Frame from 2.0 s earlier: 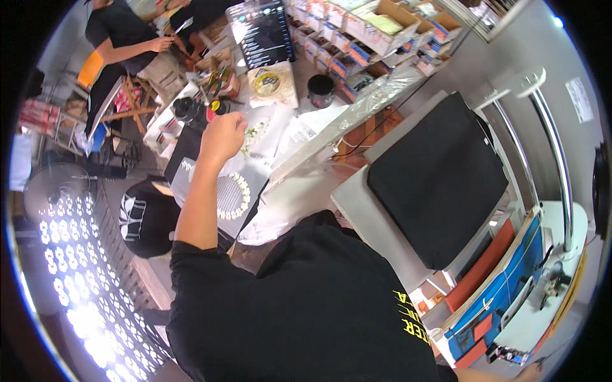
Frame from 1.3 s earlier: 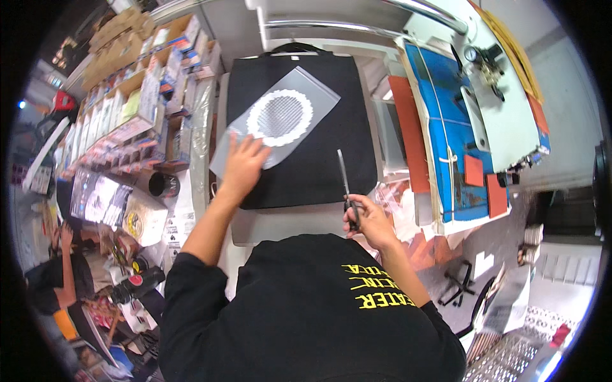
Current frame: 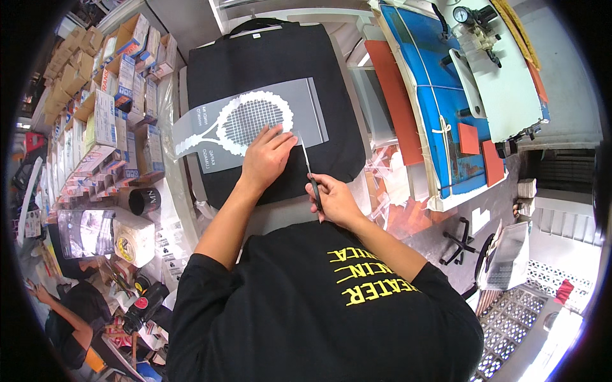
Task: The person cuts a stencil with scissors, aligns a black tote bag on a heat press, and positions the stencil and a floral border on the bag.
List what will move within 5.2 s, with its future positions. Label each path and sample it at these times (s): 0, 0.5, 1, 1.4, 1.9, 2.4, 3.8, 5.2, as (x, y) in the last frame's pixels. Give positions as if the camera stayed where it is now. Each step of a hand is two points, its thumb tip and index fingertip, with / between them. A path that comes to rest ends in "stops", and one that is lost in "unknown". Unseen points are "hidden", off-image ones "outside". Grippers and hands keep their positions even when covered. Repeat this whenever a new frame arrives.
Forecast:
translucent transfer sheet with floral racket design: (247, 126) (249, 132) (242, 129) (245, 109) (245, 109) (245, 109) (207, 278) (212, 270)
black-handled scissors: (312, 180) (309, 164) (325, 153) (340, 170) (566, 126) (540, 77) outside outside
narrow translucent film strip: hidden hidden (317, 135) (317, 135) (204, 239) hidden hidden hidden
blue and white swing-away heat press head: (461, 91) (461, 91) (461, 91) (461, 91) (461, 91) (461, 91) (428, 103) (248, 145)
left hand: (288, 147)/(293, 140) (289, 153)/(296, 145) (277, 156)/(256, 135) (292, 170)/(288, 136) (202, 243)/(202, 238) (238, 191)/(222, 168) (174, 299)/(169, 294) (191, 298)/(187, 300)
right hand: (305, 183)/(306, 178) (302, 163)/(300, 162) (325, 158)/(323, 151) (337, 176)/(338, 162) (554, 122)/(558, 111) (545, 76)/(545, 75) (443, 151)/(464, 147) (311, 210)/(346, 178)

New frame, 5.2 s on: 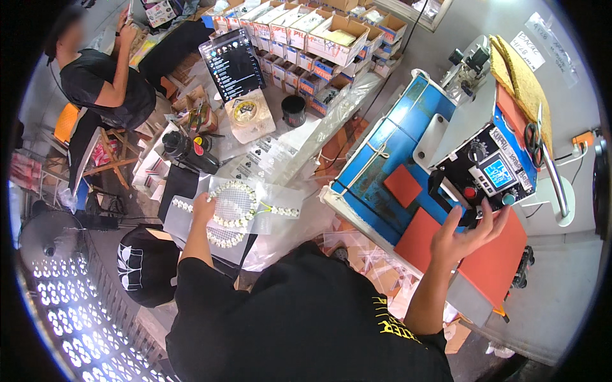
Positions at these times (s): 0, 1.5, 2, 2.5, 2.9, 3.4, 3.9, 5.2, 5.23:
translucent transfer sheet with floral racket design: (249, 205) (235, 206) (235, 206) (235, 206) (235, 206) (238, 206) (237, 204) (294, 194) (292, 195)
left hand: (213, 199)/(207, 195) (311, 249)/(308, 245) (308, 247)/(306, 249) (309, 247)/(306, 245) (303, 223)/(305, 218) (217, 209)/(197, 205) (219, 218)/(191, 216) (271, 191)/(274, 187) (269, 191)/(272, 187)
right hand: (456, 206)/(486, 200) (428, 204)/(445, 192) (426, 202)/(444, 194) (431, 200)/(445, 195) (432, 200)/(445, 195) (433, 197)/(448, 191) (432, 200)/(447, 191) (416, 227)/(422, 216) (427, 226)/(434, 221)

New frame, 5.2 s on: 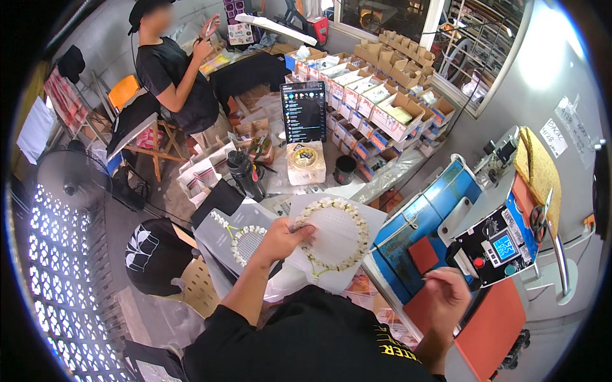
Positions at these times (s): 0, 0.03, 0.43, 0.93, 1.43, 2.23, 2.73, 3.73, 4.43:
translucent transfer sheet with floral racket design: (328, 241) (326, 241) (324, 202) (329, 206) (313, 159) (311, 161) (345, 157) (364, 181) (380, 161)
blue and white swing-away heat press head: (463, 229) (463, 229) (463, 229) (463, 229) (463, 229) (463, 229) (467, 232) (476, 257) (479, 258)
left hand: (313, 231)/(316, 229) (311, 231)/(314, 229) (314, 184)/(313, 182) (318, 189)/(321, 187) (298, 140)/(302, 132) (299, 145)/(301, 139) (331, 148)/(331, 144) (367, 168)/(370, 170) (357, 183)/(365, 177)
right hand: (429, 283)/(436, 274) (439, 282)/(445, 279) (470, 282)/(473, 278) (457, 268)/(460, 264) (459, 264)/(459, 267) (460, 264)/(458, 270) (449, 265)/(452, 284) (464, 293)/(467, 305) (361, 214)/(376, 211)

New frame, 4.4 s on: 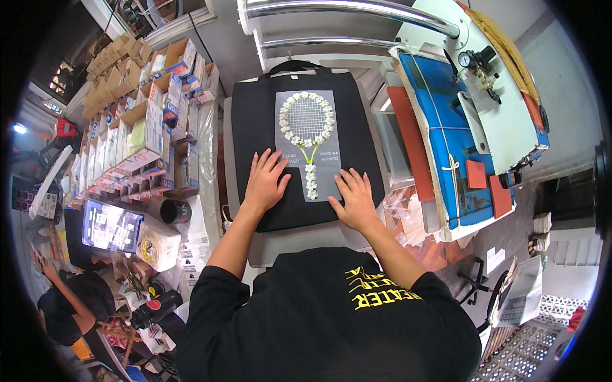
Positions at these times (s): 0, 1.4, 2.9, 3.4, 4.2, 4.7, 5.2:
left hand: (286, 175)/(285, 159) (278, 182)/(273, 166) (279, 179)/(272, 162) (278, 179)/(271, 163) (270, 169)/(268, 160) (272, 171)/(271, 161) (264, 185)/(261, 179)
right hand: (333, 198)/(340, 178) (332, 200)/(336, 183) (332, 199)/(335, 182) (331, 199)/(335, 183) (440, 167)/(443, 164) (506, 179)/(511, 178) (506, 171)/(510, 176)

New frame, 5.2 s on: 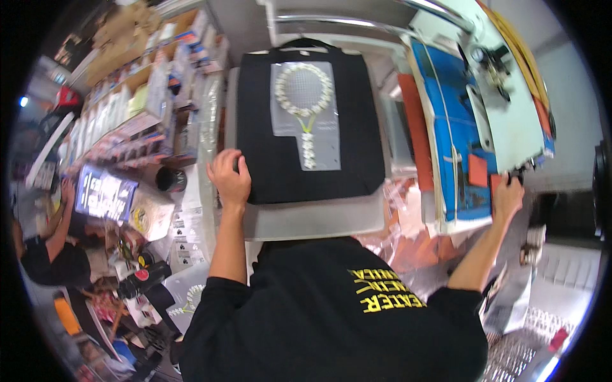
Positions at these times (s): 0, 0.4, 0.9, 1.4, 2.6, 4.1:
blue and white swing-away heat press head: (478, 124) (508, 125) (483, 113) (461, 110) (462, 117) (462, 117)
left hand: (254, 157)/(251, 151) (324, 197)/(322, 198) (303, 232)/(300, 230) (291, 255)/(287, 253) (273, 293)/(260, 298) (187, 187)/(170, 198)
right hand: (510, 172)/(514, 179) (524, 170)/(527, 173) (505, 164)/(545, 152) (487, 164)/(536, 145) (497, 178)/(525, 150) (515, 162)/(524, 148)

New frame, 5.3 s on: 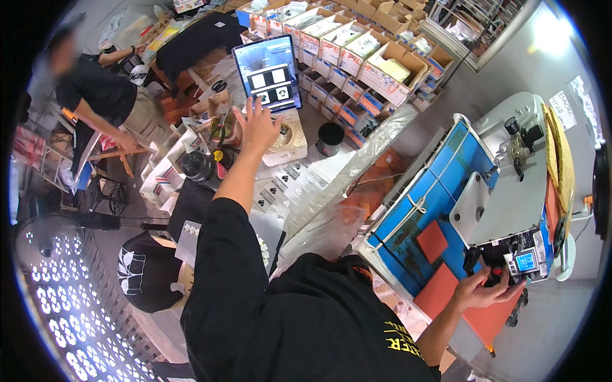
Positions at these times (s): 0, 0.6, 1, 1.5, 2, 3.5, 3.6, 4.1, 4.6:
blue and white swing-away heat press head: (476, 215) (476, 215) (476, 215) (476, 215) (476, 215) (479, 215) (480, 215) (504, 257) (510, 283)
left hand: (281, 117)/(265, 111) (281, 119)/(269, 116) (278, 116)/(267, 114) (275, 111)/(265, 110) (311, 158)/(308, 159) (330, 237)/(331, 232) (330, 236)/(331, 231) (344, 208)/(346, 205) (376, 199)/(365, 192)
right hand: (494, 268)/(510, 267) (495, 267)/(511, 267) (494, 268)/(509, 268) (494, 269)/(508, 266) (494, 268)/(509, 265) (463, 256)/(471, 263) (465, 258)/(472, 268) (498, 305)/(495, 307) (509, 314)/(503, 321)

